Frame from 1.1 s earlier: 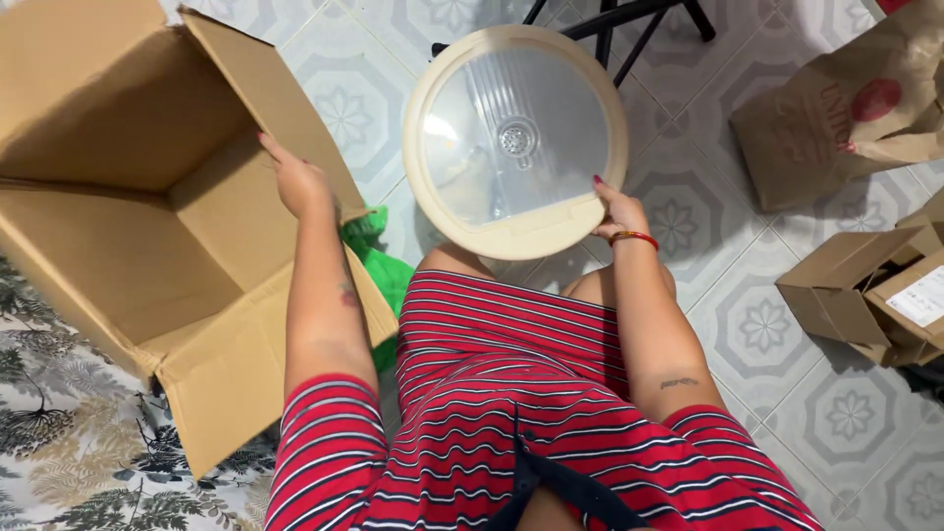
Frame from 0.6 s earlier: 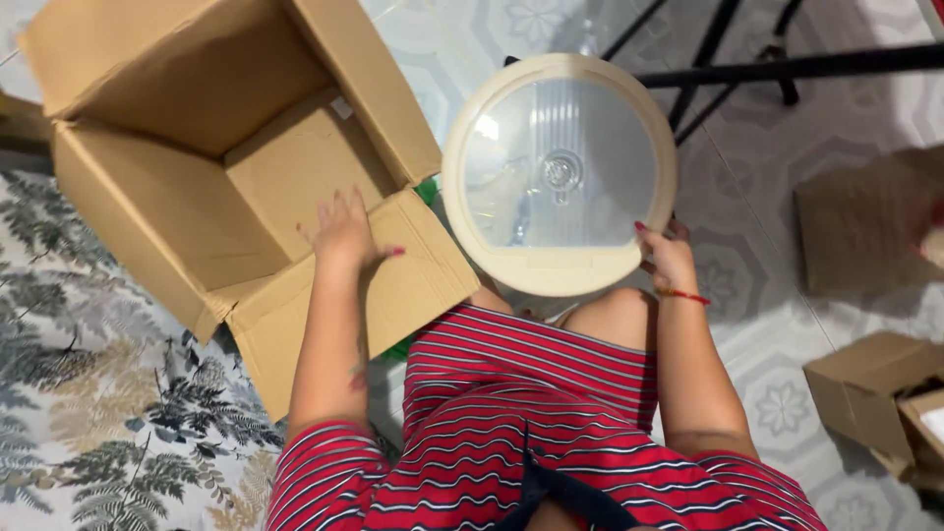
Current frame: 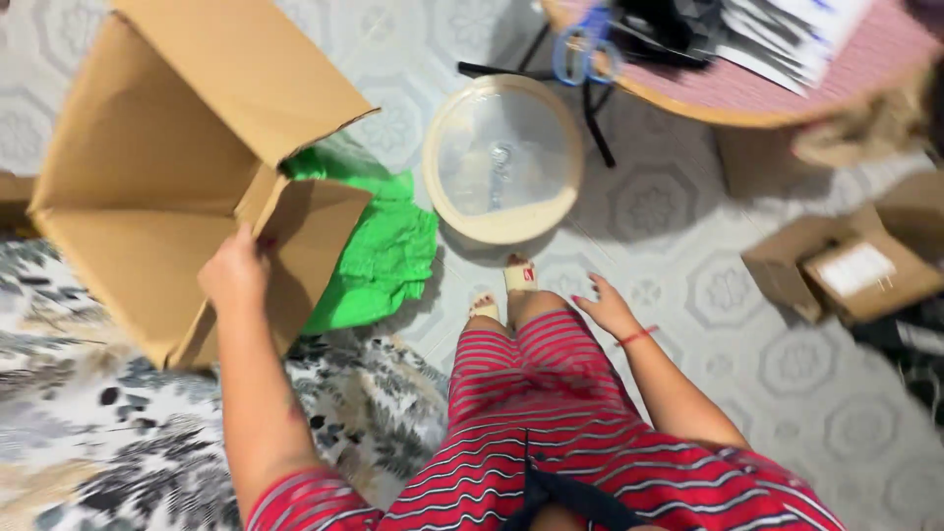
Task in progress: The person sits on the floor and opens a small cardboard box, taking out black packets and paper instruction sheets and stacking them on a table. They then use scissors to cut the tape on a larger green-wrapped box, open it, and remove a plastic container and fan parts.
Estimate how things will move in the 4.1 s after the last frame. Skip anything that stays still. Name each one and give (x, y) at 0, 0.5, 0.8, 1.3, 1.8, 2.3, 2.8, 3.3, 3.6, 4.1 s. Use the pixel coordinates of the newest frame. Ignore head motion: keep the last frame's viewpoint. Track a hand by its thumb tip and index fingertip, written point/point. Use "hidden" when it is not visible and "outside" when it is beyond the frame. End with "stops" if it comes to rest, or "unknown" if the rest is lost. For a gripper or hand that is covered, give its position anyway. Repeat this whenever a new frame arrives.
large cardboard box with green wrap: (207, 184) (415, 497) (629, 467) (911, 458) (901, 462) outside stops
left hand: (269, 237)/(255, 236) (444, 428)/(431, 409) (621, 468)/(604, 451) (711, 498)/(729, 482) (663, 415)/(675, 386) (561, 361)/(551, 332) (436, 224)/(431, 184) (572, 192)/(575, 119) (615, 201)/(615, 124) (605, 202)/(602, 126)
right hand: (569, 296)/(585, 268) (479, 434)/(523, 339) (631, 418)/(674, 366) (790, 509)/(829, 505) (781, 491)/(788, 491) (781, 419)/(787, 397) (762, 252)/(803, 207) (779, 182)/(847, 105) (761, 207)/(821, 131) (750, 213)/(802, 146)

